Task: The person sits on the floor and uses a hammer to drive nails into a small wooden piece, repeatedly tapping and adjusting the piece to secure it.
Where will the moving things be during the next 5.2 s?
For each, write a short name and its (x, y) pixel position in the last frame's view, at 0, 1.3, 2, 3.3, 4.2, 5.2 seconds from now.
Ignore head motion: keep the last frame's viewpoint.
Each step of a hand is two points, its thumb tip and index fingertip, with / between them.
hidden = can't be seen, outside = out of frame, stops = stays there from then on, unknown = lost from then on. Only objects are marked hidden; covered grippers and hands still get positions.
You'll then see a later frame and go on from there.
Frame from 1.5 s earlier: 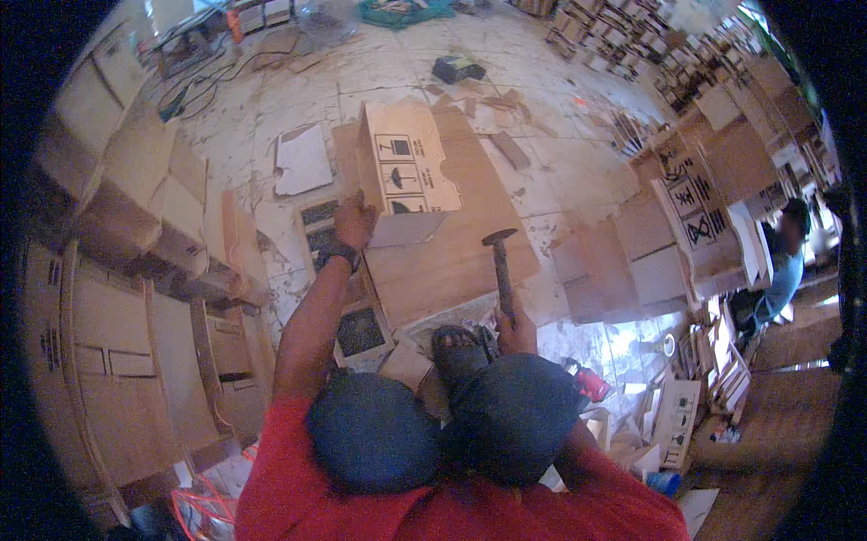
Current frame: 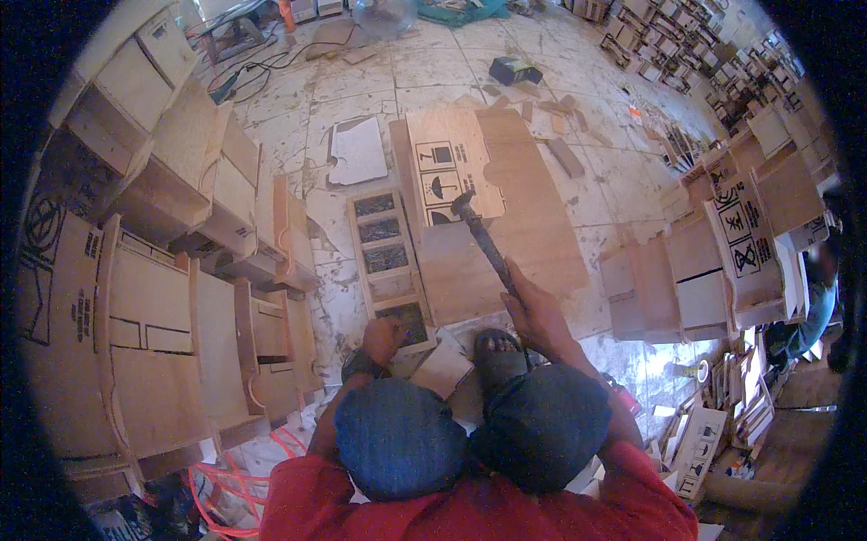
dark hammer: (485, 243) (481, 240) (469, 233) (486, 225) (504, 209) (468, 245)
left hand: (407, 327)/(400, 330) (424, 220)/(429, 202) (431, 224)/(426, 195) (433, 227)/(426, 232) (432, 228)/(427, 228) (407, 329)/(404, 328)
right hand: (507, 300)/(510, 261) (500, 297)/(507, 256) (510, 298)/(509, 256) (509, 289)/(516, 243) (511, 283)/(516, 238) (499, 297)/(497, 258)

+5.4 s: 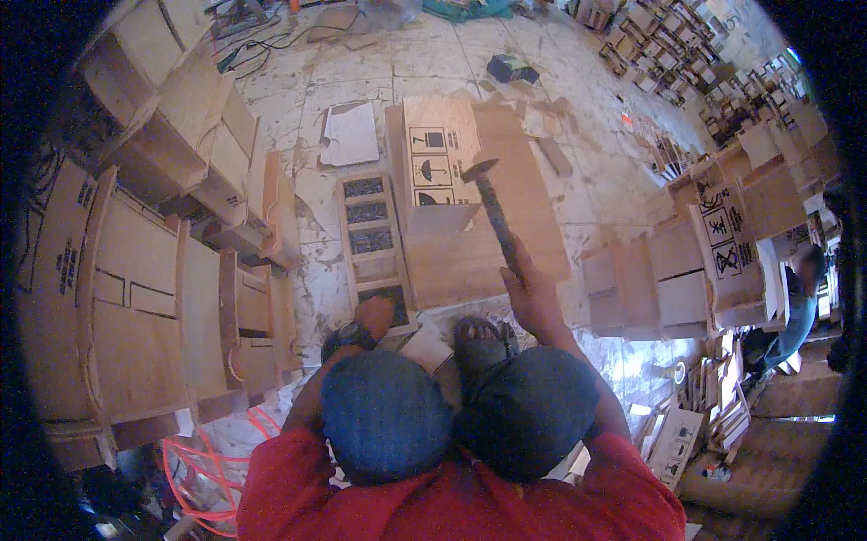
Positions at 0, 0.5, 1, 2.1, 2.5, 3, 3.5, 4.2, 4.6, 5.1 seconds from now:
dark hammer: (496, 214) (498, 224) (496, 223) (544, 193) (513, 213) (509, 207) (533, 224) (520, 252) (517, 238) (517, 233)
left hand: (387, 313)/(383, 313) (404, 279)/(407, 270) (455, 203)/(457, 195) (441, 207)/(448, 174) (441, 207)/(446, 170) (440, 208)/(443, 163) (413, 231)/(399, 199) (379, 310)/(375, 312) (390, 283)/(393, 275) (457, 188)/(457, 181)
right hand: (501, 272)/(512, 233) (510, 281)/(519, 244) (506, 282)/(516, 246) (528, 271)/(547, 230) (516, 276)/(530, 239) (509, 276)/(518, 237) (526, 275)/(540, 245) (517, 293)/(527, 266) (514, 276)/(521, 252) (511, 268)/(514, 250)

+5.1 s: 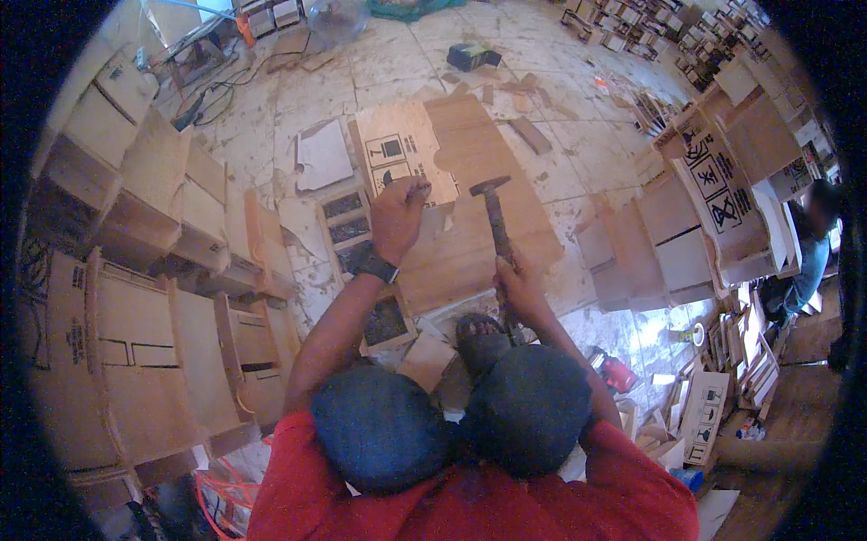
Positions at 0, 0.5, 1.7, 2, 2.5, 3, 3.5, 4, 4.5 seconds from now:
dark hammer: (497, 223) (478, 229) (473, 210) (475, 219) (475, 216) (469, 211) (480, 209) (489, 190) (462, 214)
left hand: (423, 192)/(423, 184) (425, 195)/(424, 188) (429, 198)/(429, 190) (437, 206)/(425, 184) (437, 209)/(408, 172) stops
right hand: (496, 261)/(498, 240) (479, 266)/(479, 244) (498, 271)/(503, 229) (495, 274)/(499, 231) (497, 272)/(500, 236) (499, 269)/(496, 227) (502, 267)/(503, 225) (502, 259)/(507, 218) (490, 271)/(492, 228)

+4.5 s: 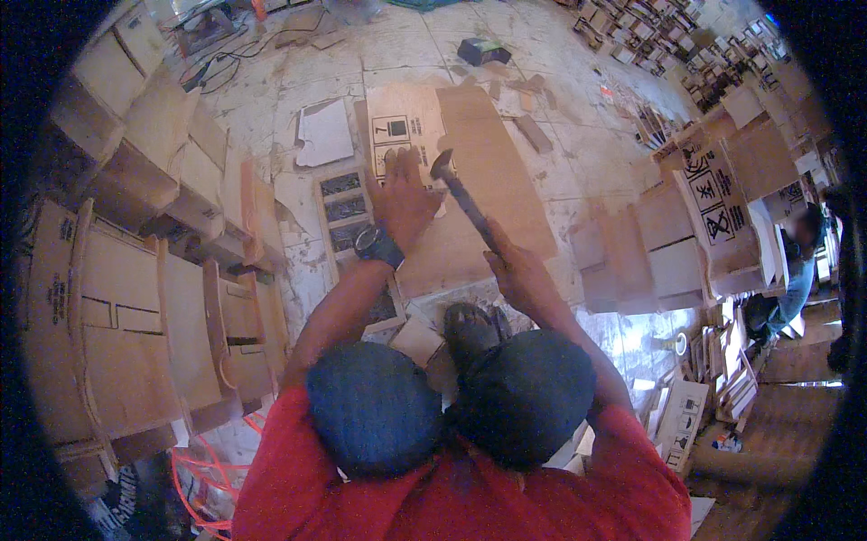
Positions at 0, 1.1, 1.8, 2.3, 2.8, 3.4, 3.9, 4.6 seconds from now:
dark hammer: (465, 202) (534, 218) (477, 215) (478, 214) (476, 212) stops
small plywood box with printed symbols and a white side: (408, 149) (432, 148) (447, 155) stops
left hand: (440, 195)/(411, 153) (389, 191)/(416, 179) (370, 297)/(369, 296) (371, 308)/(371, 305) (373, 308)/(373, 305) (386, 244)/(388, 236) (421, 195)/(425, 187) (422, 198)/(427, 187)
right hand: (487, 260)/(493, 218) (524, 269)/(539, 242) (490, 272)/(500, 232) stops

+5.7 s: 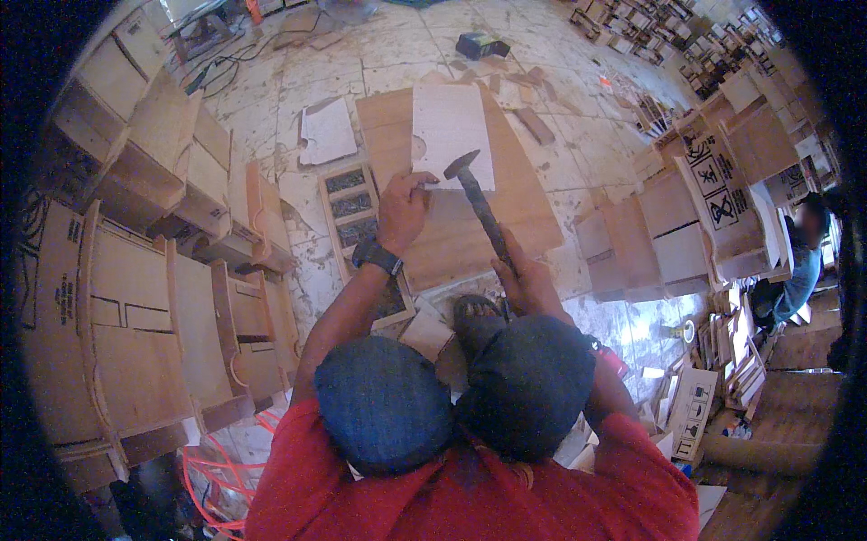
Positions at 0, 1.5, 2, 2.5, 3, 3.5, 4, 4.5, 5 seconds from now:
dark hammer: (481, 207) (466, 202) (493, 207) (498, 210) (495, 209) stops
left hand: (415, 191)/(429, 181) (421, 181)/(405, 156) (424, 188)/(403, 161) (436, 216)/(430, 210) (434, 205)/(431, 214) (394, 279)/(390, 271) (384, 308)/(379, 310) (399, 245)/(399, 228) (436, 196)/(437, 187)

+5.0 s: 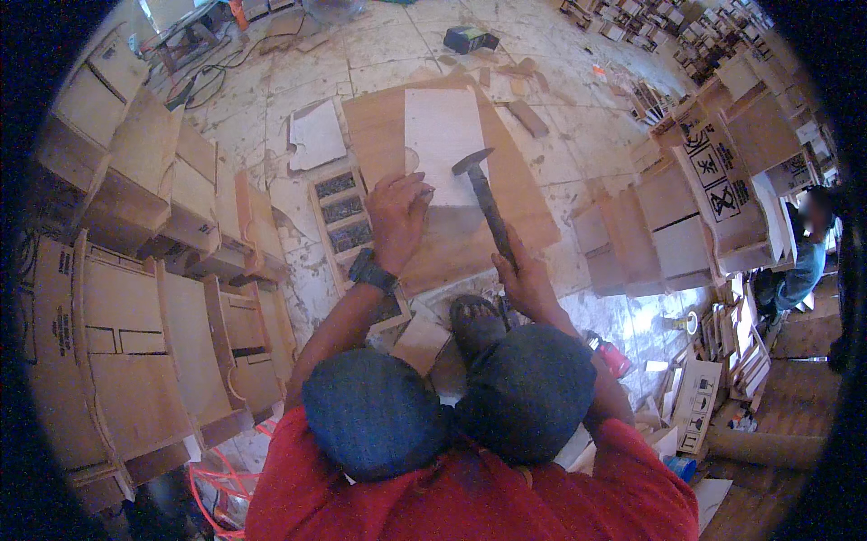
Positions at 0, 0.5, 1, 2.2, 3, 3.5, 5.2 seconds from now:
dark hammer: (486, 203) (463, 208) (500, 188) (461, 214) (560, 246) (541, 314) (492, 215)
small plywood box with printed symbols and a white side: (444, 158) (444, 158) (446, 158) (447, 157) (468, 176) (517, 201) (418, 177)
left hand: (425, 198)/(426, 189) (427, 197)/(427, 190) (434, 213)/(394, 162) (440, 218)/(393, 168) (477, 253)/(504, 216) (523, 284)/(574, 251) (415, 258)/(407, 231)
right hand: (497, 260)/(508, 223) (500, 269)/(502, 225) (511, 259)/(521, 213) (494, 271)/(493, 230) (547, 297)/(561, 270) (528, 355)/(539, 328) (420, 244)/(426, 235)

